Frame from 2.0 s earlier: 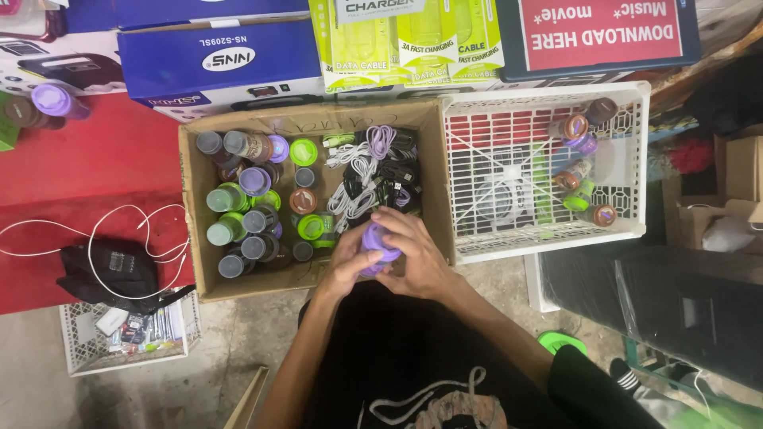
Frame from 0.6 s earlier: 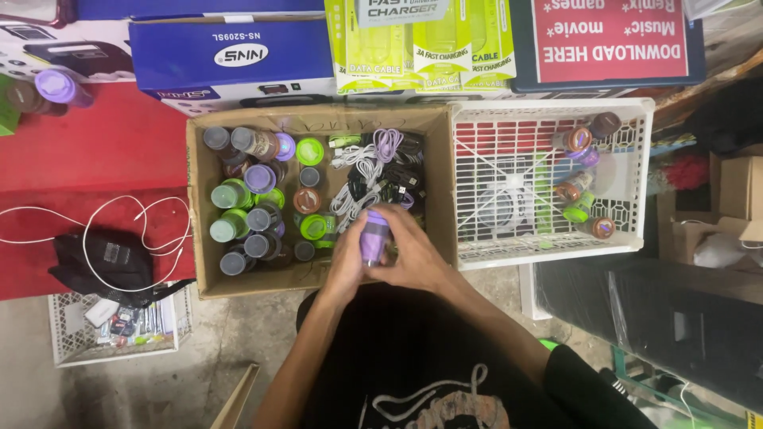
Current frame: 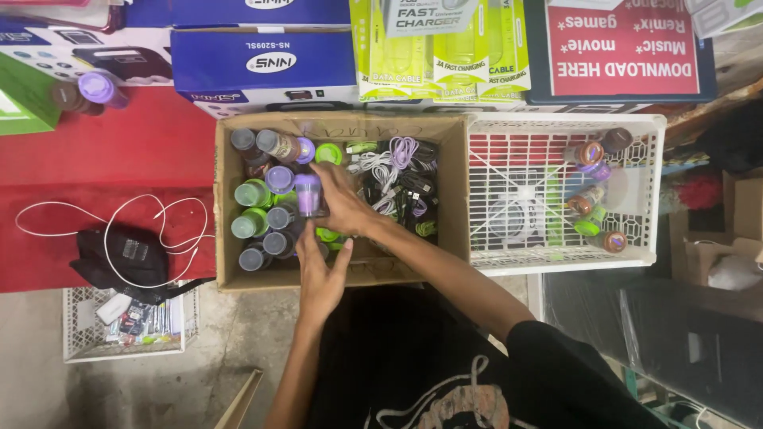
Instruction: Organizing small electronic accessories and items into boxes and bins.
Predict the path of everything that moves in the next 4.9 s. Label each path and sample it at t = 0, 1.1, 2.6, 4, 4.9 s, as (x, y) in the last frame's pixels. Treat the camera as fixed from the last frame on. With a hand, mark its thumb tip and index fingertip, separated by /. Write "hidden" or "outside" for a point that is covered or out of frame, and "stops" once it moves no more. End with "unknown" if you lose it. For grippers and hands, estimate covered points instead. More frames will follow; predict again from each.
copper-lidded cable jar: (584, 200) (579, 199) (522, 182) (408, 218) (414, 230)
left hand: (348, 245)/(307, 222) (379, 253)/(378, 235) (391, 242)/(391, 226) (417, 212)/(421, 220) (418, 202)/(437, 211)
right hand: (312, 223)/(311, 165) (557, 205)/(571, 192) (538, 176)/(540, 164) (438, 209)/(443, 189) (401, 251)/(428, 193)

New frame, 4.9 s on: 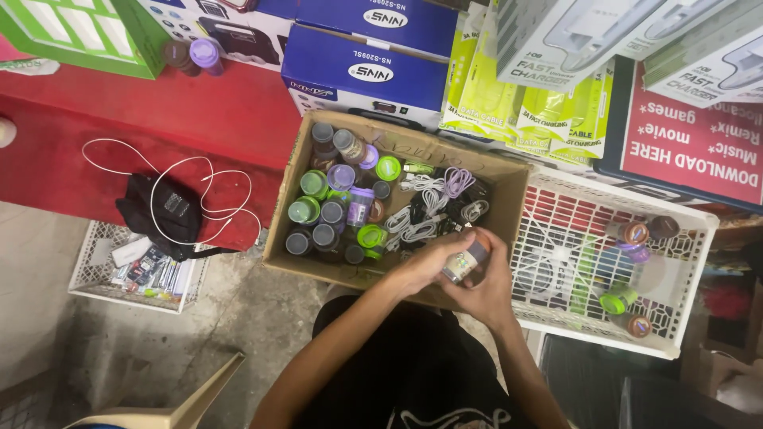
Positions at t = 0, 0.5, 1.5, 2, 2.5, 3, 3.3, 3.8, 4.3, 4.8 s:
copper-lidded cable jar: (465, 259) (470, 267) (378, 158) (393, 172) stops
green-lidded cable jar: (618, 299) (618, 299) (627, 299) (606, 296) (599, 258) (454, 276) (450, 275) (468, 241) (461, 281) (450, 281)
coiled green cable: hidden hidden hidden hidden hidden hidden hidden (468, 232) (464, 214) (464, 214)
left hand: (472, 234)/(485, 248) (468, 240)/(482, 255) (379, 198)/(392, 159) (414, 213)/(412, 171) (454, 261)/(446, 222) (447, 289)/(441, 262) (447, 292)/(438, 267) (470, 264)/(442, 243) (458, 255)/(461, 280) (442, 249)/(454, 270)
right hand: (440, 276)/(482, 229) (449, 283)/(482, 235) (599, 300)/(639, 290) (595, 285)/(641, 304) (600, 268)/(613, 254) (446, 276)/(455, 256) (450, 266)/(451, 260) (528, 249)/(521, 245) (446, 284)/(465, 248) (426, 299)/(453, 251)

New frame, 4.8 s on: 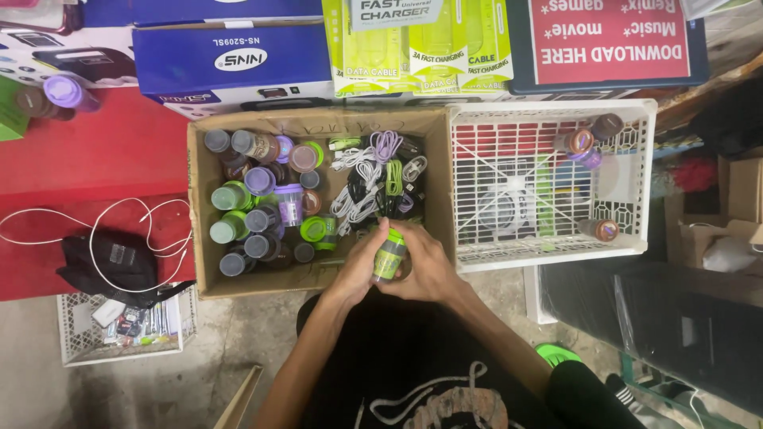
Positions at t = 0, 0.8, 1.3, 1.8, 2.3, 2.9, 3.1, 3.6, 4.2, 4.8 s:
green-lidded cable jar: (389, 256) (311, 248) (350, 246) stops
copper-lidded cable jar: (600, 229) (607, 226) (594, 223) (404, 261) (395, 252) (404, 238) (400, 260) (386, 259) (380, 257) (294, 253)
left hand: (380, 223)/(401, 238) (314, 260)/(305, 245) (335, 257)/(320, 231) (412, 270)/(404, 233) (406, 266)/(388, 241) (417, 242)/(398, 230) (397, 230)/(413, 247) (375, 225)/(397, 247) (365, 226)/(384, 240) (313, 261)/(310, 255)
right hand: (379, 278)/(388, 222) (582, 220)/(613, 213) (589, 217)/(608, 213) (404, 261)/(408, 228) (410, 229)/(405, 225) (439, 224)/(444, 203) (407, 251)/(402, 226) (375, 290)/(388, 225) (370, 292)/(381, 222) (520, 171)/(528, 158)

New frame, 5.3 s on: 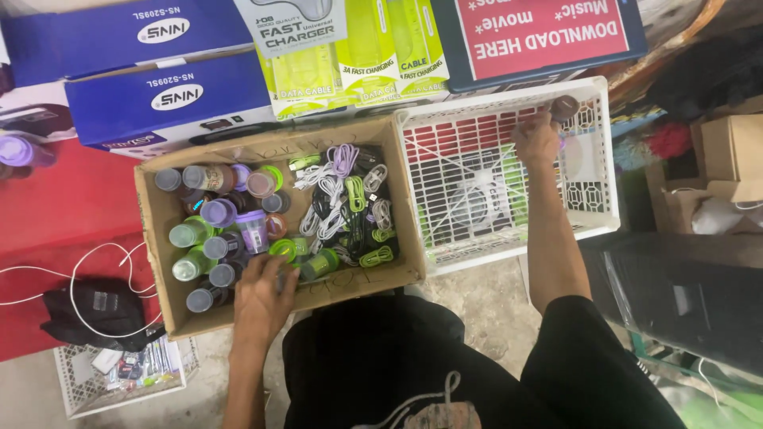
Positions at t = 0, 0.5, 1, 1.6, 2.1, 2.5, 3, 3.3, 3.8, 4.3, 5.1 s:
copper-lidded cable jar: (532, 124) (370, 240) (342, 295) (348, 264) (367, 256) (360, 265) (349, 273) (270, 268) (278, 259) (267, 256) (274, 263)
purple-lidded cable jar: (536, 142) (536, 142) (536, 142) (536, 142) (536, 142) (536, 142) (536, 142) (536, 142) (545, 138) (532, 147) (368, 267)
left hand: (297, 274)/(284, 257) (351, 254)/(348, 234) (351, 269)/(359, 294) (351, 240)/(359, 264) (366, 236)/(382, 249) (353, 245)/(373, 248) (341, 252)/(357, 249) (294, 274)/(276, 249) (294, 273)/(271, 242) (324, 263)/(310, 235) (377, 277)/(366, 267)
right hand: (517, 127)/(535, 114) (384, 243)/(376, 221) (355, 279)/(346, 259) (421, 201)/(400, 207) (383, 244)/(383, 217) (345, 296)/(355, 229) (340, 300)/(340, 232) (424, 211)/(436, 183) (543, 143)/(555, 129) (520, 161)/(530, 143) (366, 273)/(368, 248)

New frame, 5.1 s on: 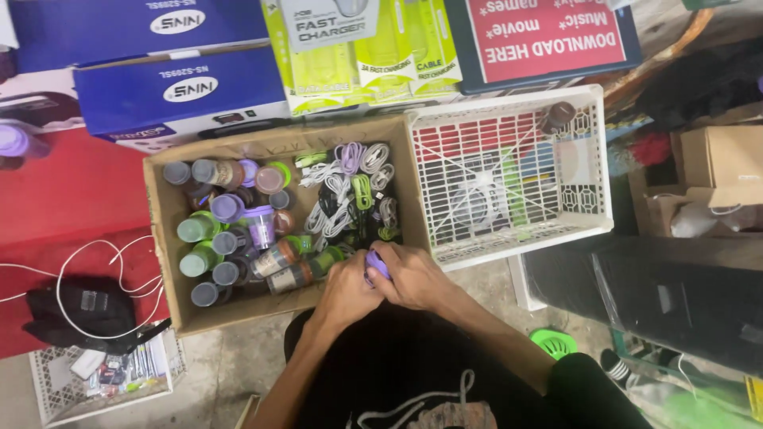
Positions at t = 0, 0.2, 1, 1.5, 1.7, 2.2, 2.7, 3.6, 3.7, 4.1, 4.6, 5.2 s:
purple-lidded cable jar: (377, 265) (371, 267) (381, 260) (353, 283) (342, 290) (342, 283) (291, 262) (206, 206) stops
dark brown-lidded cable jar: (557, 117) (557, 117) (557, 117) (557, 117) (557, 117) (557, 117) (557, 117) (557, 117) (557, 117) (562, 106) (552, 109) (356, 288)
left hand: (381, 276)/(370, 266) (385, 277)/(367, 264) (384, 244)/(388, 259) (350, 249)/(369, 267) (337, 259)/(356, 273) (328, 266)/(350, 266) (312, 266)/(287, 246) (238, 231)/(195, 219) (249, 242)/(217, 231) (289, 264)/(270, 252) (301, 288)/(282, 277) (368, 295)/(352, 258)
right hand: (371, 271)/(374, 247) (377, 255)/(376, 249) (395, 241)/(395, 212) (344, 312)/(353, 247) (338, 314)/(340, 257) (339, 324)/(338, 247) (383, 265)/(383, 228) (468, 198)/(468, 192) (481, 189)/(486, 183) (547, 122)/(570, 105) (536, 103)/(569, 89) (352, 303)/(357, 261)

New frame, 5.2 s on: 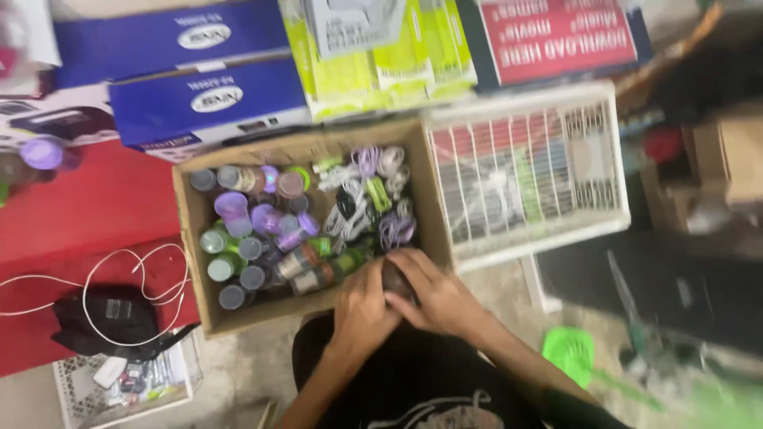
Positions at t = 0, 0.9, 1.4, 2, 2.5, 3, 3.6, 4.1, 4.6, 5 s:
dark brown-lidded cable jar: (397, 281) (370, 241) (398, 287) (367, 308) (275, 223) (269, 162) (344, 207) stops
left hand: (400, 288)/(384, 252) (387, 254)/(372, 245) (390, 271)/(402, 270) (346, 283)/(373, 296) (293, 226)/(259, 195) (267, 164)/(236, 145) (339, 237)/(324, 218) (338, 180)/(320, 153) (166, 347)/(172, 332) (168, 392)/(177, 380)
right hand: (388, 297)/(393, 255) (443, 226)/(443, 229) (397, 303)/(390, 252) (372, 334)/(354, 278) (332, 271)/(343, 213) (358, 269)/(368, 233) (430, 218)/(428, 202) (467, 225)/(464, 212) (542, 201)/(539, 190) (622, 258)/(597, 245)

